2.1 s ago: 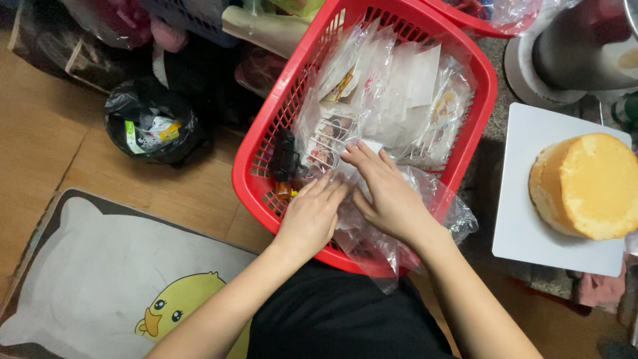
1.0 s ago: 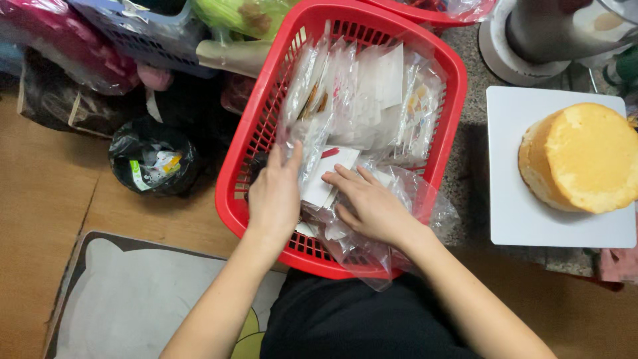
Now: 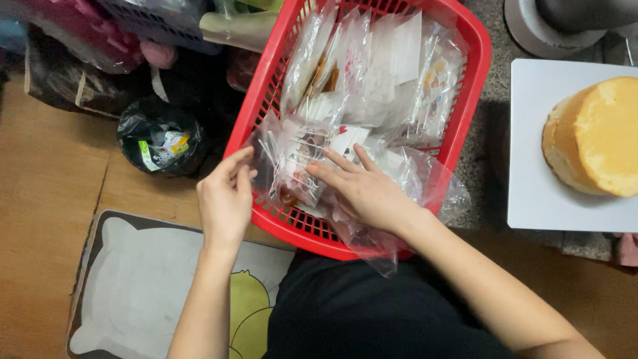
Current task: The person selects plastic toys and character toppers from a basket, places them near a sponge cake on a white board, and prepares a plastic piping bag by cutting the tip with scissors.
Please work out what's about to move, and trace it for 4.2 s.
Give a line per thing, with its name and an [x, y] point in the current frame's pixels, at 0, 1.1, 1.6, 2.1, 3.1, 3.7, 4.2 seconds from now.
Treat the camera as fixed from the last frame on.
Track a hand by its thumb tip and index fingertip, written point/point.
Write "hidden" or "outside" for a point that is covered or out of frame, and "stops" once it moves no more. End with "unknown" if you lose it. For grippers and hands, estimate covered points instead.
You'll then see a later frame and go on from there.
crumpled clear bag of decorations: [397, 199] [391, 202] [390, 201] [389, 204] [385, 205] [381, 207] [375, 209]
small stack of bagged cake toppers: [307, 160] [308, 148] [308, 146] [301, 141] [306, 141] [300, 147] [312, 153]
left hand: [244, 166]/[248, 149] [270, 157]/[282, 154] [311, 164]/[285, 140] [279, 150]/[274, 142] [299, 155]/[301, 139] [290, 147]/[286, 112] [342, 188]/[324, 148]
right hand: [338, 204]/[311, 166] [350, 189]/[332, 166] [349, 189]/[333, 169] [358, 186]/[345, 164] [358, 179]/[365, 136] [363, 180]/[357, 151] [385, 189]/[376, 164]

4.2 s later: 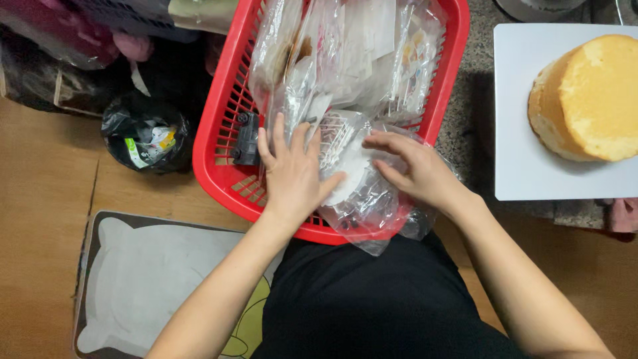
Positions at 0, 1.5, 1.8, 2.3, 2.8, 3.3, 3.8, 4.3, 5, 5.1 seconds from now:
crumpled clear bag of decorations: [371, 189] [357, 181] [357, 182] [349, 160] [334, 156] [339, 182] [342, 187] stops
small stack of bagged cake toppers: [304, 135] [278, 117] [277, 118] [279, 120] [283, 107] [288, 132] [292, 127] stops
large stack of bagged cake toppers: [344, 52] [344, 52] [344, 52] [344, 52] [344, 52] [344, 52] [341, 33] [338, 46] stops
left hand: [335, 169]/[315, 128] [271, 126]/[268, 132] [267, 125]/[269, 129] [280, 128]/[285, 132] [301, 162]/[289, 142] [316, 219]/[304, 158] [290, 63]/[292, 48] [323, 107]/[335, 75] [256, 61]/[256, 49] [256, 64]/[257, 51]
right hand: [379, 167]/[369, 142] [356, 162]/[348, 147] [356, 169]/[348, 147] [342, 142]/[339, 123] [334, 122]/[336, 117] [346, 138]/[345, 127] [375, 130]/[373, 111] [371, 125]/[368, 109] stops

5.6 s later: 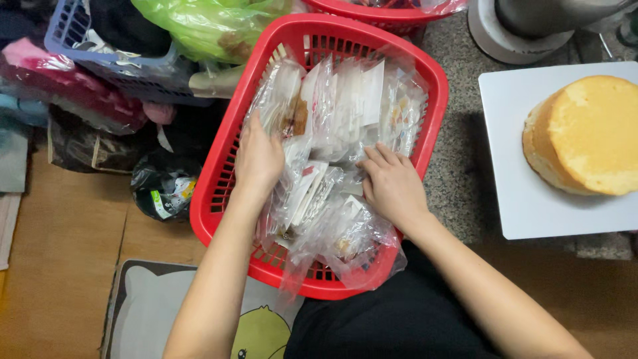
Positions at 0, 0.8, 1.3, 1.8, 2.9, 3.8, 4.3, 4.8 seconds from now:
left hand: [273, 134]/[254, 110] [284, 115]/[289, 114] [307, 120]/[330, 85] [304, 112]/[292, 117] [311, 122]/[333, 89] [312, 118]/[347, 93] [303, 115]/[312, 110] [311, 120]/[340, 102]

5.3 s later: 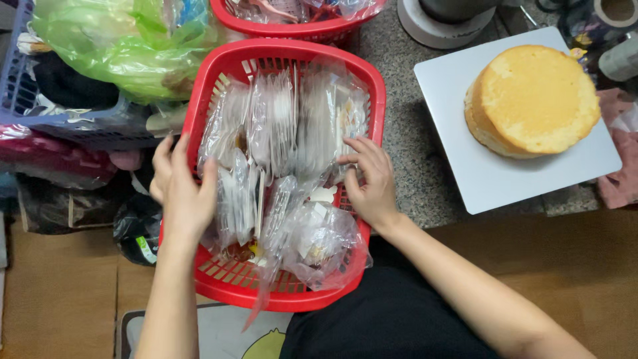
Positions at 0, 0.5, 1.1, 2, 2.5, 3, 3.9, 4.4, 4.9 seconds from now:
red plastic basket: [276, 174] [278, 168] [282, 166] [275, 168] [281, 184] outside [361, 245] [368, 242] hidden
left hand: [214, 163]/[183, 135] [176, 240]/[158, 235] [183, 243]/[169, 235] [237, 292]/[237, 269] [293, 299]/[292, 287] outside [374, 255]/[371, 252] [392, 257]/[398, 258] [411, 138]/[405, 137]
right hand: [349, 171]/[342, 160] [260, 177]/[262, 167] [272, 179]/[286, 145] [342, 191]/[337, 177] [389, 217]/[395, 192] [473, 272]/[460, 255] [579, 294]/[568, 282] [503, 249]/[493, 233] [587, 88]/[581, 86]

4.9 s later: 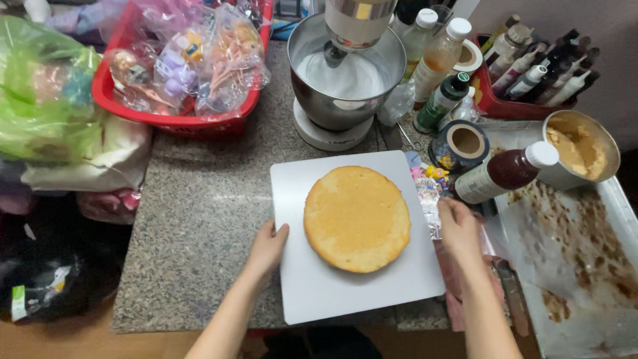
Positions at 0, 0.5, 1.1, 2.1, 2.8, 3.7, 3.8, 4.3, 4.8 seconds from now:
white square cake board: [356, 235] [355, 232] [358, 230] [350, 222] [350, 222] [339, 237] [340, 242] stops
round sponge cake: [356, 219] [359, 219] [361, 214] [350, 213] [350, 213] [344, 223] [345, 229] stops
left hand: [287, 226]/[288, 224] [285, 214]/[289, 210] [284, 191]/[270, 184] outside unknown
right hand: [443, 204]/[443, 201] [419, 225]/[413, 219] [428, 211]/[434, 206] [412, 107]/[409, 103] [448, 149]/[446, 142] [411, 272]/[424, 257] [411, 278]/[425, 264] [409, 248]/[424, 237] [410, 239]/[407, 238]

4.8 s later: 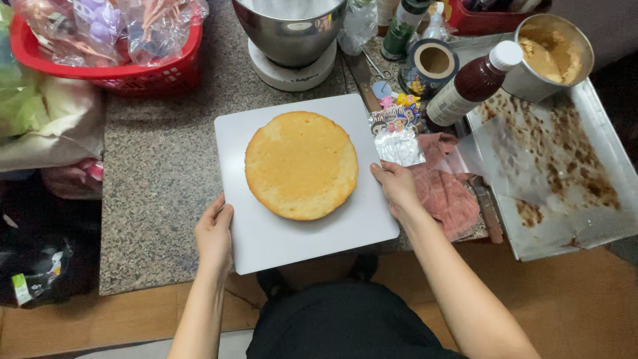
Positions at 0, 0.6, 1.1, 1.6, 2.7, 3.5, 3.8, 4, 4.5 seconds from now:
round sponge cake: [301, 166] [303, 160] [309, 165] [311, 164] [309, 162] [314, 163] stops
left hand: [229, 207]/[228, 194] [236, 195]/[228, 186] [241, 195]/[233, 186] [238, 180]/[225, 166] [270, 160]/[274, 160] [270, 162]/[277, 160] stops
right hand: [372, 165]/[370, 165] [377, 160]/[373, 162] [381, 169]/[385, 165] [388, 157]/[397, 151] [349, 146]/[354, 139] [357, 147]/[363, 137] [356, 153]/[362, 143] stops

